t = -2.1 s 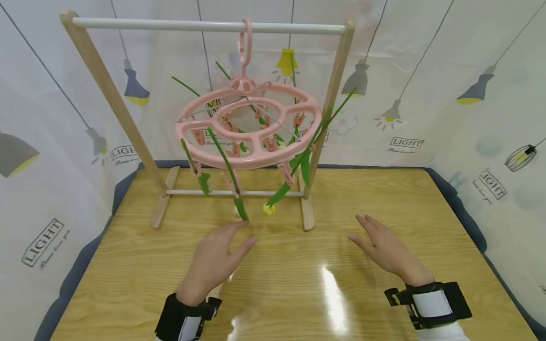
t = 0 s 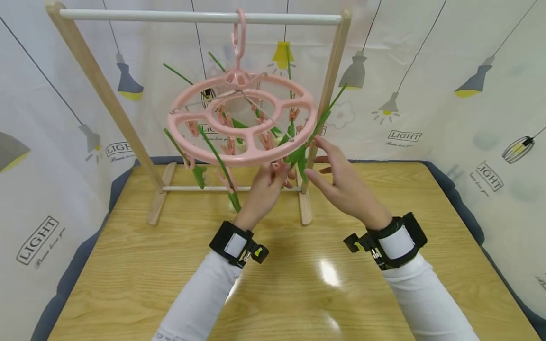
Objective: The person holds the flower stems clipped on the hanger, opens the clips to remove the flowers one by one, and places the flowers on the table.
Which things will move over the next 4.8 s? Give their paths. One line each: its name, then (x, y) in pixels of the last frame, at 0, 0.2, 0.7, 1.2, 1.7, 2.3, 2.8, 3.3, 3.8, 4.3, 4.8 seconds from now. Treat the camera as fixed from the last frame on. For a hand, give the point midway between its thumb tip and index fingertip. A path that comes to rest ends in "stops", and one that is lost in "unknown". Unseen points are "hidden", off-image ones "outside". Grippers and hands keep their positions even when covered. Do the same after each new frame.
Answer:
yellow tulip: (290, 165) (288, 168) (285, 171) (292, 171) (292, 173) (293, 169) (297, 168) (323, 162) (339, 158) (364, 156) (372, 166)
left hand: (288, 160) (283, 159) (270, 156) (276, 158) (283, 165) (283, 168) (281, 170) (278, 170) (274, 167) (270, 169) (268, 168)
right hand: (308, 154) (306, 151) (307, 152) (315, 149) (306, 156) (299, 157) (299, 156) (326, 145) (340, 138) (363, 130) (368, 139)

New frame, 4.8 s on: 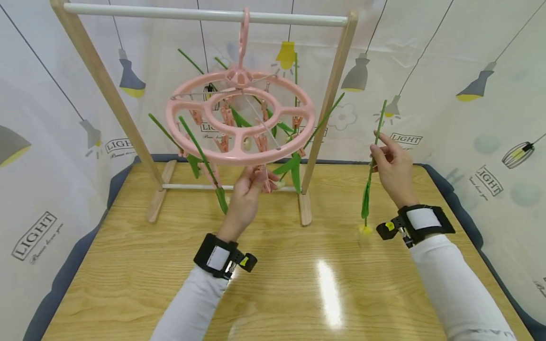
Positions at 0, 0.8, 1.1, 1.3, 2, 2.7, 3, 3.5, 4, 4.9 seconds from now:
yellow tulip: (373, 168) (374, 195) (374, 200) (370, 202) (359, 214) (353, 212) (353, 212) (353, 214) (356, 221) (356, 222)
left hand: (269, 168) (268, 166) (268, 166) (267, 166) (272, 172) (271, 172) (271, 172) (272, 167) (268, 164) (257, 174)
right hand: (370, 141) (367, 158) (371, 166) (368, 171) (351, 183) (345, 198) stops

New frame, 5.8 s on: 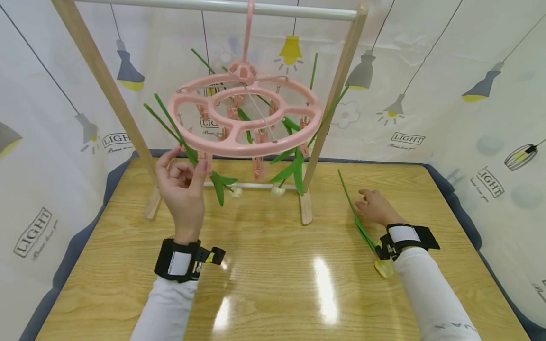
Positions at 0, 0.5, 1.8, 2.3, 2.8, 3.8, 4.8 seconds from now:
pink round clip hanger: (245, 105) (252, 107) (253, 110) stops
white tulip: (195, 157) (222, 170) (248, 186) (250, 186) (254, 187) (261, 192) (264, 190)
left hand: (199, 155) (232, 169) (245, 174) (246, 175) (249, 175) (261, 174) (262, 171)
right hand: (353, 195) (352, 195) (341, 167) (317, 158) (293, 168) (284, 169) (292, 161)

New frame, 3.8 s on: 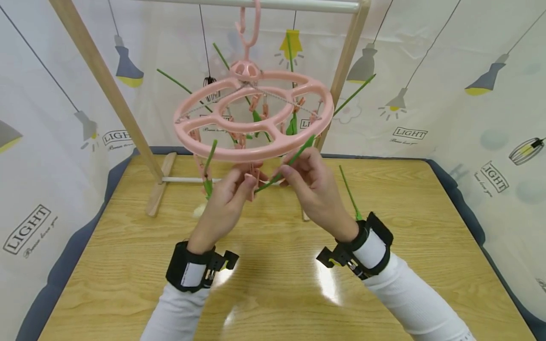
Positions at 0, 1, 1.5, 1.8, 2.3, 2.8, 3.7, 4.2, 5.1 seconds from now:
white tulip: (260, 188) (263, 185) (263, 185) (263, 185) (265, 183) (277, 185) (315, 172) (335, 164) (378, 154)
left hand: (261, 170) (262, 167) (261, 167) (260, 170) (257, 171) (254, 171) (253, 170) (250, 171) (244, 171)
right hand: (284, 165) (292, 157) (280, 165) (278, 166) (277, 166) (286, 165) (320, 153) (339, 146) (386, 124)

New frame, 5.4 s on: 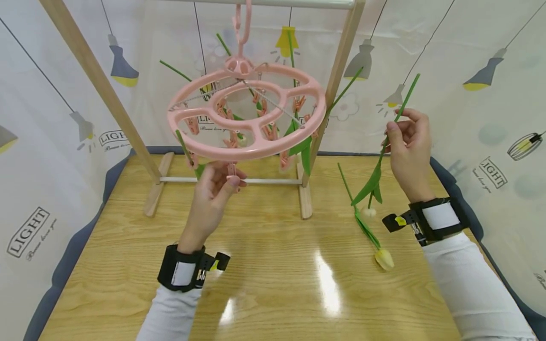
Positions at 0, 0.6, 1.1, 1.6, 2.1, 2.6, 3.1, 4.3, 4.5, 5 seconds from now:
white tulip: (384, 151) (397, 163) (402, 179) (393, 192) (389, 194) (382, 199) (373, 205) (361, 211) (360, 211) (350, 190)
right hand: (387, 119) (396, 128) (402, 141) (395, 152) (385, 159) (377, 169) (364, 180) (352, 192) (353, 192) (340, 168)

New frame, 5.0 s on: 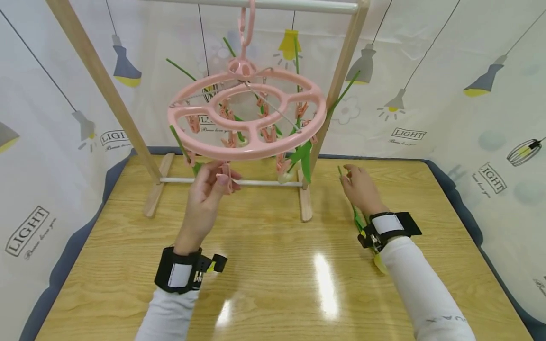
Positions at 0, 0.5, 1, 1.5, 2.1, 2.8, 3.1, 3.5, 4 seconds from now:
white tulip with broad leaves: (312, 136) (312, 136) (312, 140) (309, 142) (309, 142) (298, 153) (288, 163) (278, 168) (272, 174)
left hand: (232, 167) (229, 165) (225, 163) (217, 160) (220, 163) (232, 168) (257, 177) (266, 174) (269, 175)
right hand: (340, 170) (323, 144) (319, 140) (312, 138) (303, 147) (292, 156) (282, 166) (270, 174) (262, 178)

